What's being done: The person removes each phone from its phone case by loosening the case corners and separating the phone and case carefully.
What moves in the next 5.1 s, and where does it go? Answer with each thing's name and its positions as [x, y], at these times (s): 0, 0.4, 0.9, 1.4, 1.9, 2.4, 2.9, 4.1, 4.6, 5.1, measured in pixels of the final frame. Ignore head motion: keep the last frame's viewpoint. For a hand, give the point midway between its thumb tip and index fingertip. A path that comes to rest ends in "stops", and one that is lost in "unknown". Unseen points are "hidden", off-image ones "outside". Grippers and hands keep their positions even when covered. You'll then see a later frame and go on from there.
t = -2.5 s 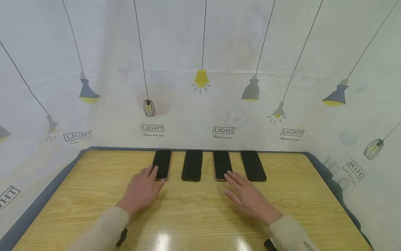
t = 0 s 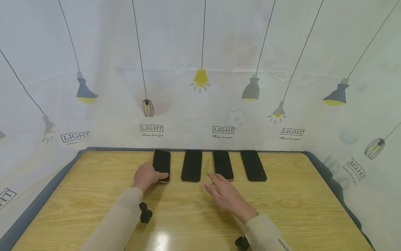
smartphone with silver edge: [162, 165] [164, 168] [181, 179] [197, 184] [201, 186] [202, 188] [202, 189] [200, 189] stops
pink phone case: [162, 167] [164, 169] [181, 180] [197, 184] [201, 187] [202, 188] [202, 190] [200, 190] stops
left hand: [162, 172] [164, 175] [178, 185] [193, 190] [199, 193] [200, 194] [200, 195] [197, 193] stops
right hand: [207, 175] [206, 175] [203, 173] [208, 167] [211, 166] [213, 164] [213, 168] [210, 167] [209, 169] [206, 167]

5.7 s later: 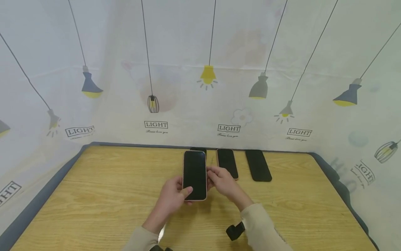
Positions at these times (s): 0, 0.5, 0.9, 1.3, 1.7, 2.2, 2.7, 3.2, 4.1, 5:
smartphone with silver edge: [195, 175] [190, 170] [189, 169] [191, 169] [192, 169] [191, 168] [190, 169] [190, 169] [186, 172] [190, 174]
pink phone case: [195, 176] [190, 171] [189, 169] [191, 170] [192, 170] [191, 169] [190, 170] [190, 171] [187, 173] [189, 175]
left hand: [192, 184] [189, 178] [189, 178] [190, 179] [190, 179] [190, 178] [189, 178] [188, 179] [185, 180] [188, 183]
right hand: [205, 170] [201, 177] [199, 178] [202, 181] [202, 182] [202, 179] [199, 179] [199, 182] [201, 183] [199, 187]

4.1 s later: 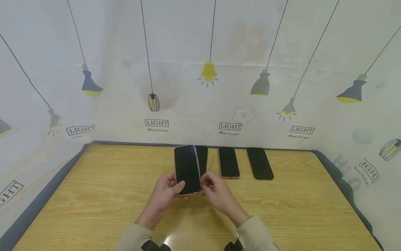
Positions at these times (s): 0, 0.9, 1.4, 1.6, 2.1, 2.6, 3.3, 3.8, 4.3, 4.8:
smartphone with silver edge: [187, 170] [191, 172] [192, 173] [191, 173] [193, 172] [194, 172] [193, 175] [192, 179] [189, 186] [186, 192]
pink phone case: [188, 172] [190, 174] [188, 174] [180, 173] [181, 173] [178, 171] [166, 162] [164, 156] [166, 155] [166, 153]
left hand: [186, 178] [189, 181] [188, 182] [188, 183] [185, 182] [177, 179] [164, 170] [161, 164] [162, 162] [162, 161]
right hand: [202, 182] [200, 186] [200, 185] [199, 184] [200, 183] [201, 184] [200, 187] [199, 191] [196, 197] [193, 203]

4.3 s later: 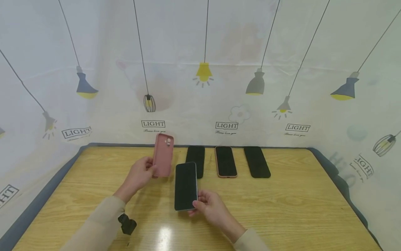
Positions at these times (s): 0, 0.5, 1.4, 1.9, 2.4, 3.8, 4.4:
smartphone with silver edge: [186, 186] [183, 192] [179, 201] stops
right hand: [193, 197] [190, 203] [186, 210] [187, 211] [189, 213] [202, 192] [207, 189]

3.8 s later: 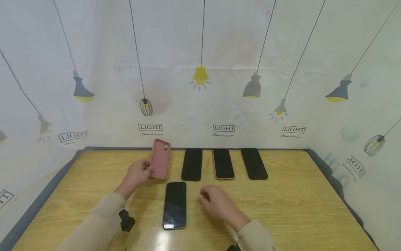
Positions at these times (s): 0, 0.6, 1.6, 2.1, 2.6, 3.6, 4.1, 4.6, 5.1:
left hand: [155, 164] [156, 166] [157, 170] [157, 171] [162, 164] [186, 165] [190, 166] [194, 169] [195, 170]
right hand: [200, 195] [204, 192] [205, 190] [207, 188] [207, 184] [210, 177] stops

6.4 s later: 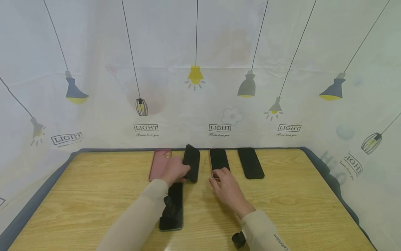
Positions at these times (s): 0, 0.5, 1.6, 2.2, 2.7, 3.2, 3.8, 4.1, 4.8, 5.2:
smartphone in black case: [191, 163] [191, 163] [195, 176] [198, 178] [198, 180] [198, 181] [198, 181] [196, 182] stops
left hand: [187, 164] [187, 166] [190, 182] [193, 185] [194, 187] [195, 188] [195, 188] [193, 189] [187, 190] [187, 189]
right hand: [211, 174] [210, 171] [209, 155] [210, 156] [211, 157] [211, 159] [210, 159] [208, 159] stops

